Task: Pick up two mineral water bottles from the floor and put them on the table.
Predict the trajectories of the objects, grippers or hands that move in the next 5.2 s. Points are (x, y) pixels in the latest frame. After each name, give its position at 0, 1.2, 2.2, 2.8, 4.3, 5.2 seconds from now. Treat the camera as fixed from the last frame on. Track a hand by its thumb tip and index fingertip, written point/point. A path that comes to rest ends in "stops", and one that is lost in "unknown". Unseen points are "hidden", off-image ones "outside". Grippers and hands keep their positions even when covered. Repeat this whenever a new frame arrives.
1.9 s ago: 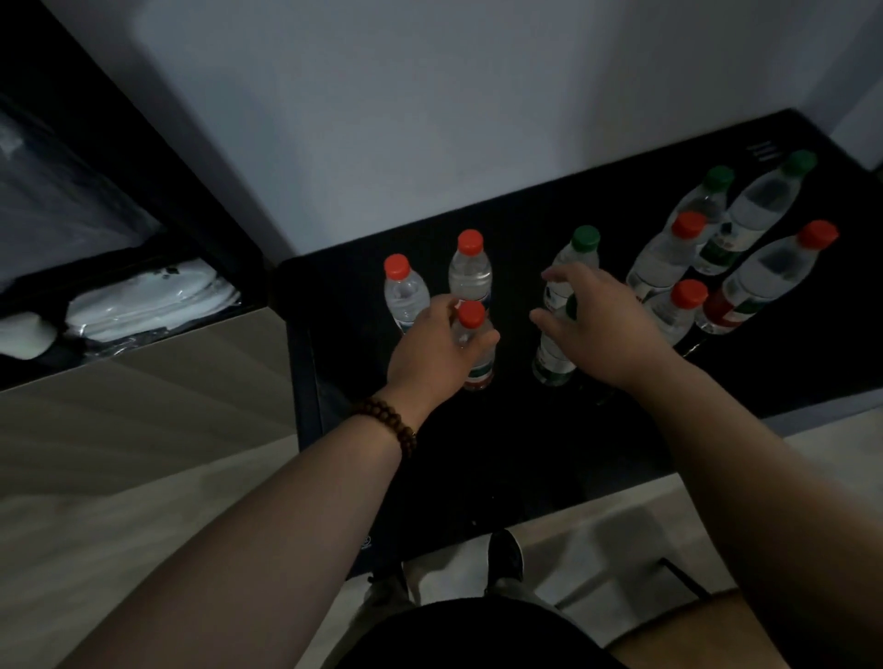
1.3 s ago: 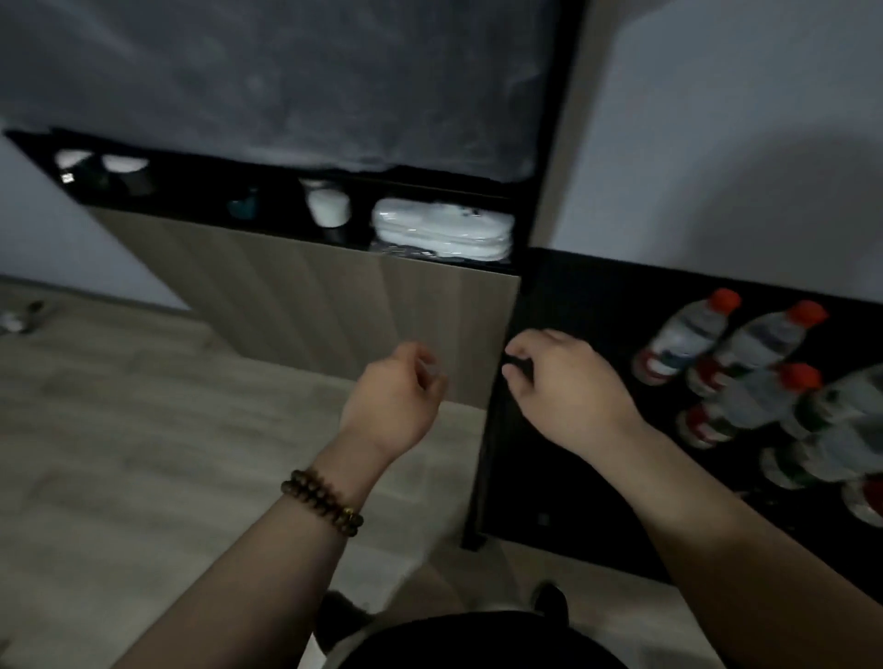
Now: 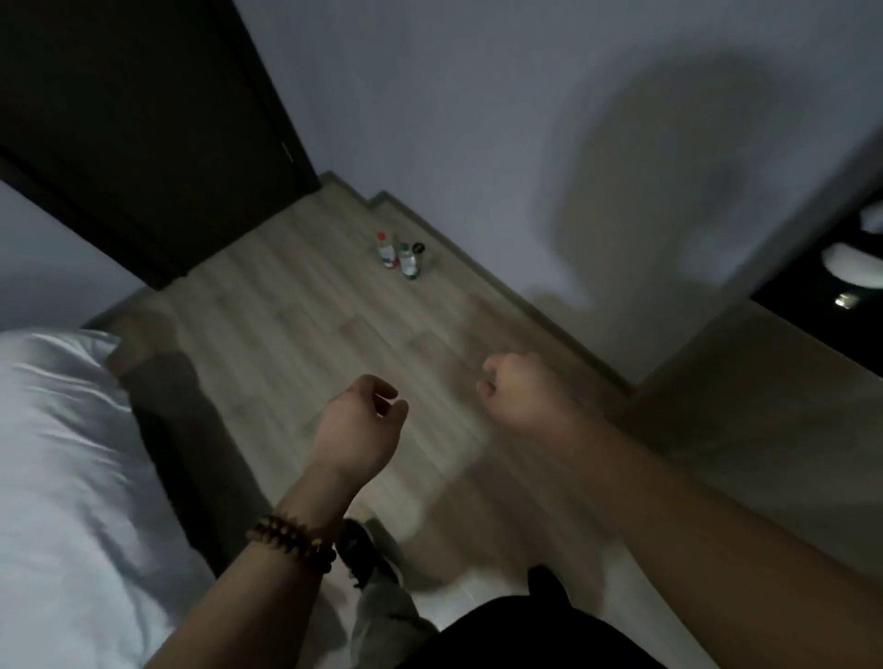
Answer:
red-capped water bottle: (386, 251) (386, 251) (386, 251) (384, 249) (458, 196) outside
green-capped water bottle: (408, 261) (408, 261) (408, 261) (393, 261) (472, 266) outside
left hand: (402, 395)/(393, 392) (290, 156)/(290, 158) (374, 253)/(375, 246) (385, 246)/(386, 245) (484, 169)/(474, 180) outside
right hand: (482, 382)/(493, 390) (345, 160)/(354, 166) (397, 248)/(416, 251) (388, 248)/(399, 252) (510, 224)/(509, 241) outside

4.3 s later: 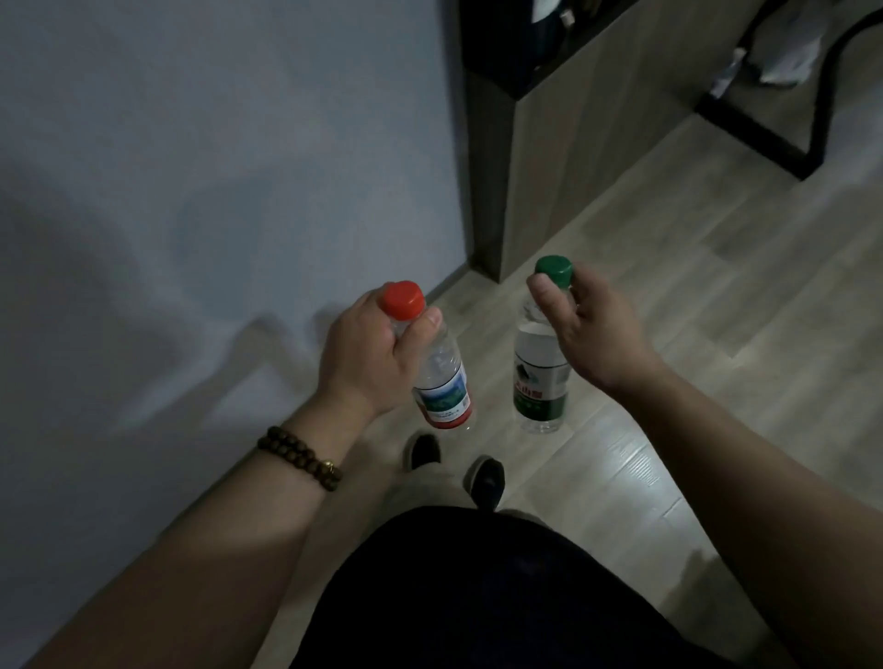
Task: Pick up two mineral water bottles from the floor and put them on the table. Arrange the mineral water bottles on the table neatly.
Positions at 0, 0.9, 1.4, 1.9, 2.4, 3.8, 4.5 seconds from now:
red-capped water bottle: (432, 361) outside outside outside outside outside outside
green-capped water bottle: (544, 348) outside outside outside outside outside outside
left hand: (426, 308)/(411, 333) outside outside outside outside outside outside
right hand: (532, 278)/(532, 290) outside outside outside outside outside outside

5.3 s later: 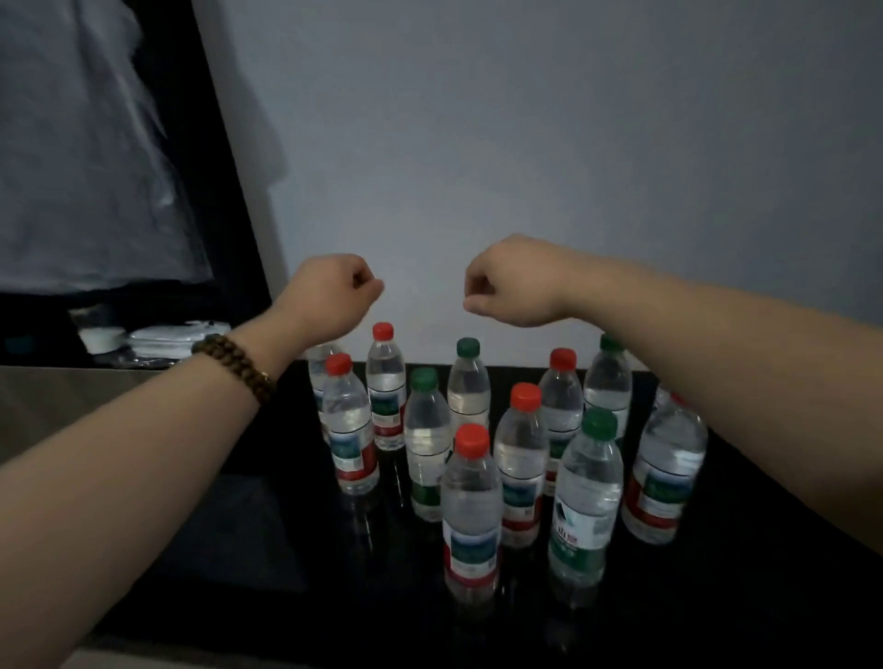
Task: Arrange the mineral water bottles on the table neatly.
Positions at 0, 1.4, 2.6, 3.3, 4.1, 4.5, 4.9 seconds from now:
red-capped water bottle: (322, 379) (332, 369) (357, 340) (362, 330) (363, 325) (365, 315) (365, 315)
red-capped water bottle: (386, 389) (386, 386) (410, 343) (410, 333) (401, 332) (399, 324) (399, 324)
left hand: (377, 282)/(368, 295) (340, 358)/(345, 328) (369, 322)/(370, 300) (377, 313)/(378, 294) (379, 313)/(384, 289) (376, 311)/(379, 276) (355, 317)/(345, 307)
right hand: (465, 300)/(474, 301) (372, 362)/(378, 334) (405, 321)/(408, 298) (413, 311)/(409, 290) (396, 309)/(392, 288) (404, 299)/(392, 271) (426, 304)/(435, 296)

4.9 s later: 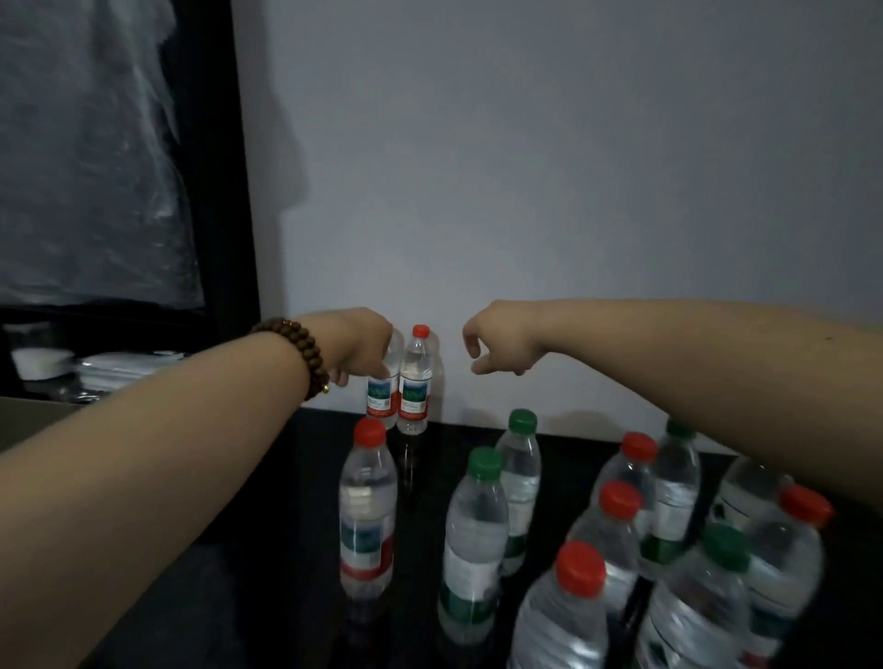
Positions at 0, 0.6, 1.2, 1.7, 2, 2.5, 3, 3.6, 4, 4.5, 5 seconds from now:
red-capped water bottle: (367, 510) (367, 510) (373, 501) (403, 466) (417, 446) (438, 419) (449, 406) (454, 397) (454, 392) (454, 390) (463, 387)
red-capped water bottle: (624, 476) (624, 476) (617, 516) (592, 462) (572, 459) (537, 434) (516, 398) (499, 402) (491, 395) (483, 391) (495, 381)
left hand: (383, 370)/(370, 357) (383, 478)/(384, 413) (382, 482)/(397, 428) (412, 448)/(425, 405) (426, 427)/(436, 391) (445, 397)/(451, 370) (453, 385)/(459, 358) (457, 375)/(462, 348) (456, 369)/(462, 344) (456, 367)/(464, 340) (452, 365)/(463, 324)
right hand: (473, 364)/(481, 354) (610, 445)/(623, 422) (631, 481)/(606, 448) (603, 447)/(586, 422) (581, 428)/(567, 406) (536, 399)/(525, 383) (513, 379)/(506, 364) (495, 369)/(497, 363) (487, 363)/(489, 356) (487, 361)/(480, 349) (494, 365)/(500, 327)

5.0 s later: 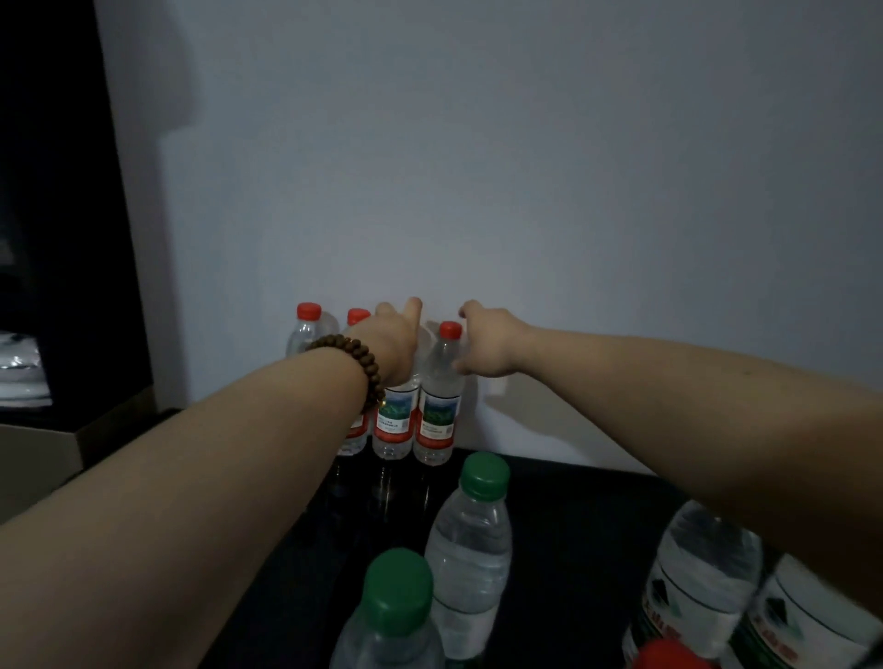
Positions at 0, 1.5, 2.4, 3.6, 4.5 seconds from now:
red-capped water bottle: (669, 655) outside outside (553, 564) (536, 461)
red-capped water bottle: hidden outside outside (310, 550) (449, 422)
left hand: (397, 367)/(416, 311) outside outside (327, 505)/(352, 444) (465, 404)/(470, 368)
right hand: (454, 369)/(466, 317) outside/(650, 660) outside/(620, 665) (562, 510)/(564, 469) (537, 414)/(561, 402)

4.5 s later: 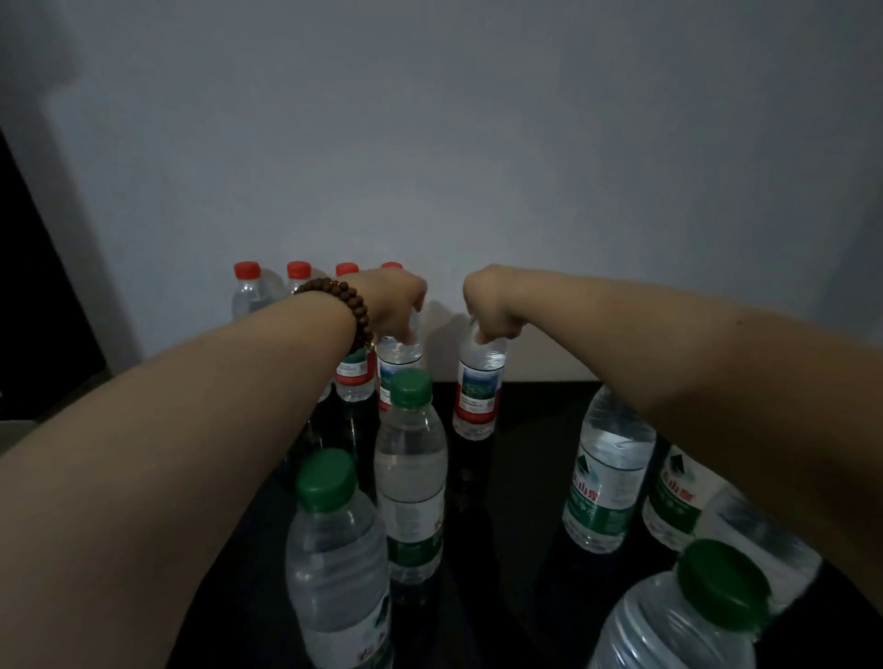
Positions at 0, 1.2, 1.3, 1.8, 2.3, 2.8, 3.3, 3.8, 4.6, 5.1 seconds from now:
green-capped water bottle: (410, 479) (410, 479) (410, 479) (410, 479) (410, 479) (410, 480) (408, 475) (461, 444) (534, 384) (564, 361)
green-capped water bottle: (608, 469) (608, 469) (608, 469) (608, 469) (608, 469) (614, 425) (599, 429) (585, 424) (605, 380) (621, 365)
red-capped water bottle: (480, 378) (469, 339) (469, 338) (480, 344) stops
red-capped water bottle: (400, 356) (430, 341) stops
left hand: (411, 337)/(414, 303) (443, 307)/(438, 266) (442, 308)/(435, 264) (443, 263)/(410, 247) (456, 369)/(410, 329) (424, 442)/(435, 359) (408, 444)/(432, 395) (489, 415)/(484, 367) (566, 351)/(555, 323) (592, 327)/(585, 303)
right hand: (478, 336)/(496, 321) (468, 310)/(463, 277) (470, 314)/(464, 267) (515, 297)/(515, 273) (584, 366)/(579, 330) (640, 392)/(623, 337) (629, 420)/(624, 389) (622, 393)/(606, 364) (626, 339)/(630, 318) (642, 317)/(634, 300)

